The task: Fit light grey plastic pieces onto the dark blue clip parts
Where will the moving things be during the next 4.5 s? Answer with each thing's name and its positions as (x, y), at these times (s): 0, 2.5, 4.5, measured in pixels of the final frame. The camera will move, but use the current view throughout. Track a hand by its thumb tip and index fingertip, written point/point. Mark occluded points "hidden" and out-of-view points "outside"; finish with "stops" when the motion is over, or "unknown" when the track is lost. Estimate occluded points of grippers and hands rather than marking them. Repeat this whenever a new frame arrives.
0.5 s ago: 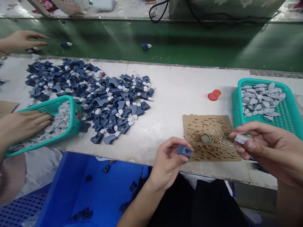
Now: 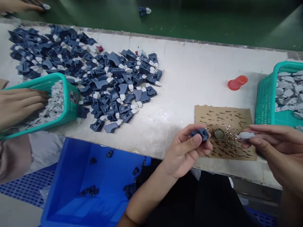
light grey plastic piece: (246, 135) (235, 144) outside
dark blue clip part: hidden (246, 131) outside
left hand: (204, 137)/(203, 131) (230, 148)/(220, 142) (137, 167)/(132, 163)
right hand: (247, 136)/(252, 125) (231, 149)/(253, 132) outside

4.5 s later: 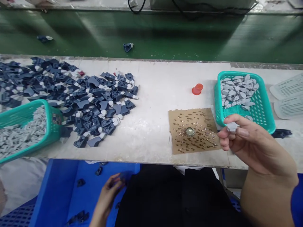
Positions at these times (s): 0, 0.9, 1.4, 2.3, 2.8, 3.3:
light grey plastic piece: (232, 127) (208, 134) (202, 132) (195, 132) hidden hidden
dark blue clip part: (124, 178) (161, 137) (159, 137) (165, 140) (167, 142) (169, 145)
left hand: (126, 178)/(121, 175) (173, 148)/(164, 136) (169, 144)/(159, 127) (172, 149)/(167, 135) (173, 150)/(168, 136) (177, 154)/(170, 139)
right hand: (235, 129)/(226, 122) (209, 136)/(205, 133) (202, 132)/(207, 126) (199, 133)/(196, 133) unknown

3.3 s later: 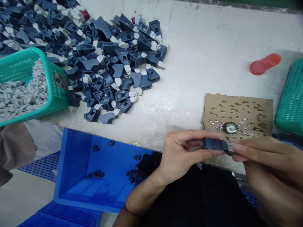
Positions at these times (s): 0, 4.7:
left hand: (228, 162)/(221, 138) (243, 167)/(231, 148)

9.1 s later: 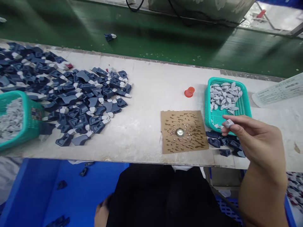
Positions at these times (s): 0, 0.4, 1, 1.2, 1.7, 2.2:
light grey plastic piece: (228, 124) (220, 131) (202, 131) (197, 132) (194, 130) (186, 132)
dark blue clip part: hidden (97, 186) (166, 139) (165, 138) (155, 137) (151, 141)
left hand: (120, 194)/(117, 192) (96, 185)/(94, 187) (166, 143)/(165, 133) (165, 141)/(166, 133) (152, 136)/(158, 131) (156, 147)/(151, 135)
right hand: (228, 125)/(225, 118) (223, 130)/(217, 131) (204, 131)/(201, 130) (197, 133)/(200, 130) (193, 129)/(199, 126) (186, 133)/(189, 131)

